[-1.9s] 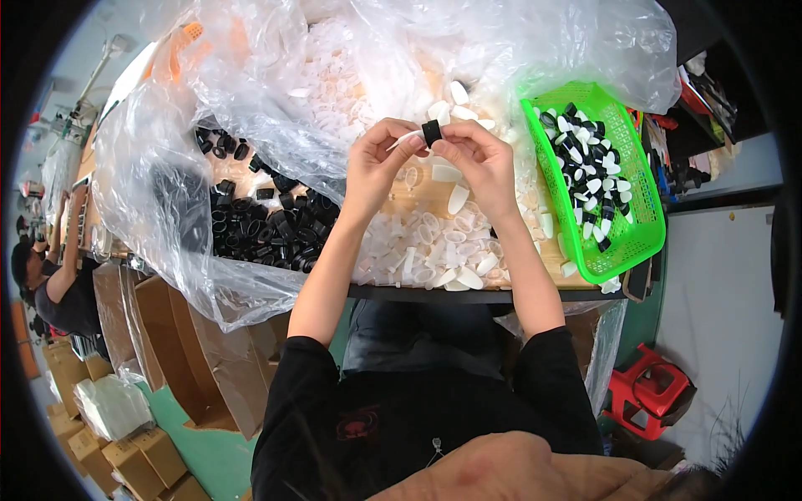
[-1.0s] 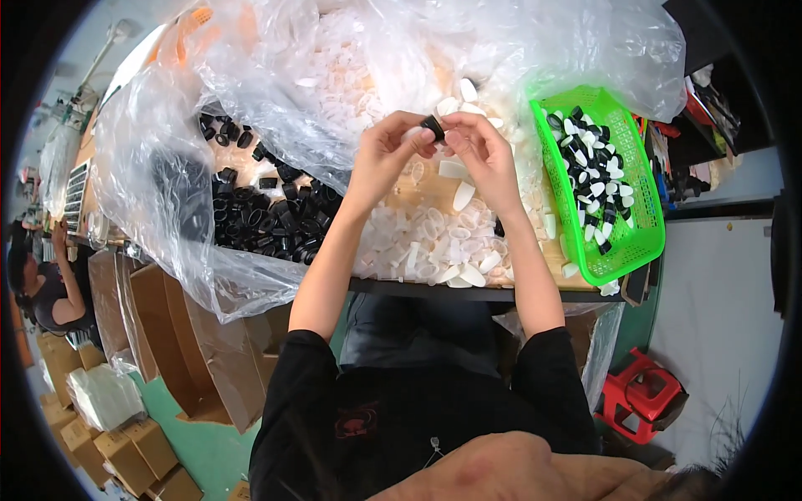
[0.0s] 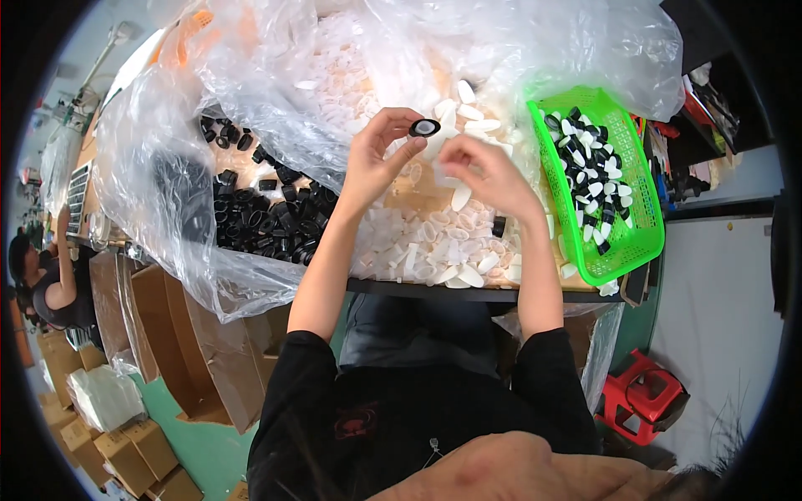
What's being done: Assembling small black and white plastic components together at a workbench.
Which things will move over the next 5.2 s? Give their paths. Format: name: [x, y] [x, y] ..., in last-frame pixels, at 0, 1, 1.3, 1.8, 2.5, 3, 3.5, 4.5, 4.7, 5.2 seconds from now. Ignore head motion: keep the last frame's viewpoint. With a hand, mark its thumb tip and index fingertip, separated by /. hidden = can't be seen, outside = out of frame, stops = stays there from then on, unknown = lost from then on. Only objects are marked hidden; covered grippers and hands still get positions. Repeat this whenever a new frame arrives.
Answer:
black oval collar with white insert: [425, 127] [436, 139] [430, 133] [412, 119] [415, 119] [434, 137] [438, 136] [557, 126] hidden hidden
black oval plastic collar: hidden hidden hidden hidden hidden hidden hidden hidden [268, 170] [423, 119]
translucent plastic ring: [444, 164] [440, 139] [433, 133] hidden hidden hidden hidden hidden hidden hidden
left hand: [426, 143]/[419, 120] [434, 154]/[433, 132] [429, 144]/[424, 124] [411, 129]/[407, 108] [412, 133]/[408, 113] [430, 148]/[431, 131] [432, 144]/[437, 130] [292, 181]/[281, 168] [278, 177]/[268, 160] [415, 122]/[422, 110]
right hand: [447, 174]/[444, 167] [455, 149]/[452, 142] [452, 148]/[449, 143] [429, 188]/[414, 177] [416, 200]/[404, 190] [444, 145]/[446, 139] [441, 146]/[438, 130] [553, 123]/[557, 104] [499, 127]/[496, 117] [466, 128]/[469, 118]

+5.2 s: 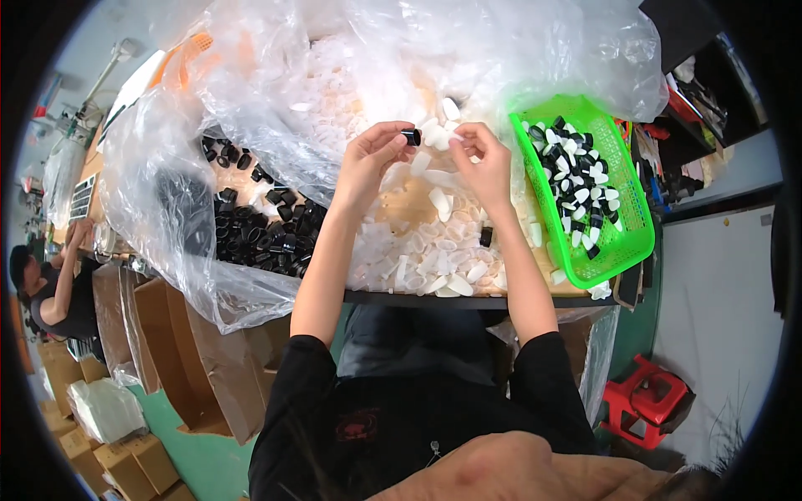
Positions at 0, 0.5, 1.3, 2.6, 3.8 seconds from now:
black oval plastic collar: [411, 137] [422, 147] [428, 147] [429, 143] [419, 150]
white plastic insert: [452, 137] [432, 142] [430, 148] [416, 147] [414, 151]
left hand: [403, 139]/[410, 127] [409, 147]/[415, 138] [408, 145]/[413, 145] [413, 150]/[416, 152] [414, 146]/[418, 139]
right hand: [453, 143]/[455, 133] [441, 149]/[446, 141] [426, 160]/[448, 140] [435, 154]/[432, 143] [432, 159]/[429, 152]

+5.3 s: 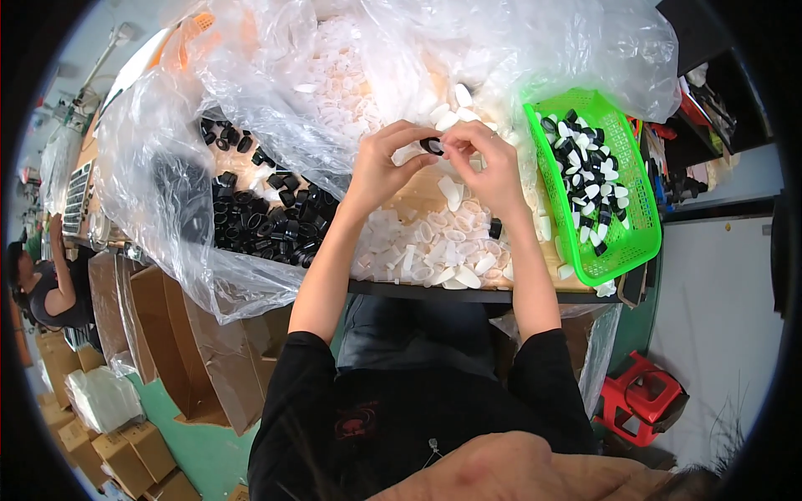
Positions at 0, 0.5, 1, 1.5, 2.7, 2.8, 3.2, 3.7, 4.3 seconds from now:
black oval plastic collar: [432, 145] [431, 142] [418, 129] [424, 138] [415, 129] [415, 130] [428, 129] [432, 139] hidden
white plastic insert: [434, 145] [432, 142] [418, 129] [424, 139] hidden hidden hidden hidden hidden
left hand: [433, 160]/[437, 134] [435, 156]/[435, 133] [422, 142]/[415, 123] [424, 151]/[424, 131] [412, 137]/[418, 123] [417, 134]/[421, 122] [424, 134]/[428, 120] [420, 143]/[425, 133] [291, 167]/[288, 153]
right hand: [455, 151]/[447, 146] [448, 154]/[438, 142] [472, 144]/[466, 138] [457, 130]/[455, 122] [435, 136]/[432, 131] [433, 136]/[432, 130] [435, 137]/[432, 120] [450, 134]/[446, 129] [526, 121]/[526, 111]

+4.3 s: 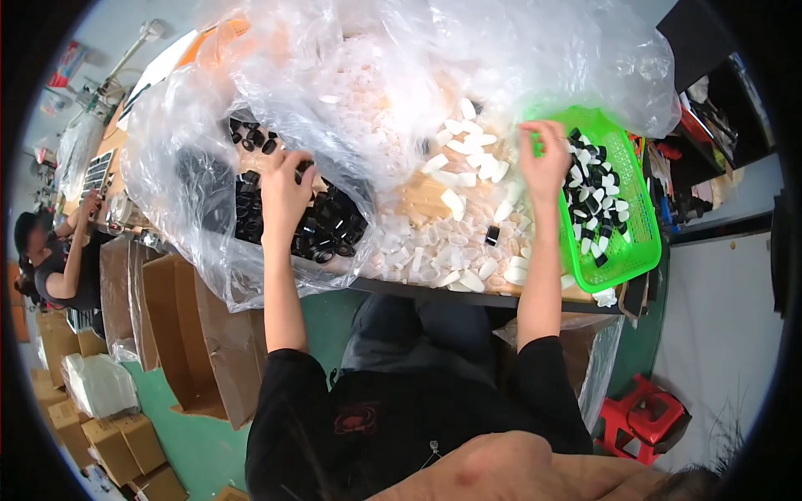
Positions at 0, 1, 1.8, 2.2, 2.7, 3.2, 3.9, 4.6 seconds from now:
black oval plastic collar: [303, 167] [424, 137] [433, 141] [435, 143] [436, 146] [440, 144] [443, 143] [448, 140]
white plastic insert: hidden hidden [449, 138] [446, 142] [444, 142] [445, 144] [445, 144] [433, 145]
left hand: [312, 170]/[310, 157] [415, 140]/[426, 129] [422, 144]/[428, 132] [425, 147]/[432, 134] [427, 149]/[436, 135] [421, 144]/[422, 128] [425, 147]/[423, 150] [425, 141]/[432, 148]
right hand: [529, 137]/[529, 127] [437, 193]/[438, 188] [462, 145]/[470, 139] [456, 148]/[462, 143] [448, 152]/[455, 146] [442, 154]/[464, 139] [445, 159]/[464, 145] [450, 151]/[451, 140]

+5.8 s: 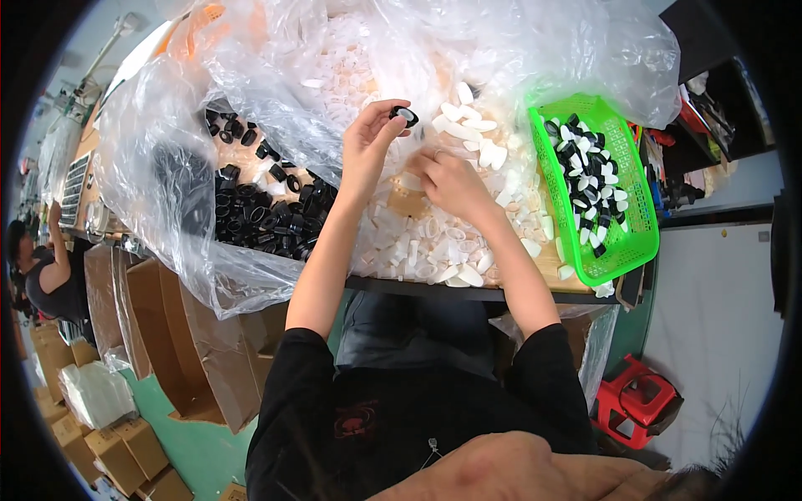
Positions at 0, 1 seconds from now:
black oval plastic collar: [403, 116] [435, 134]
white plastic insert: [406, 115] [436, 133]
left hand: [400, 119]/[407, 105] [432, 148]/[434, 126]
right hand: [425, 177]/[417, 173] [464, 138]/[464, 132]

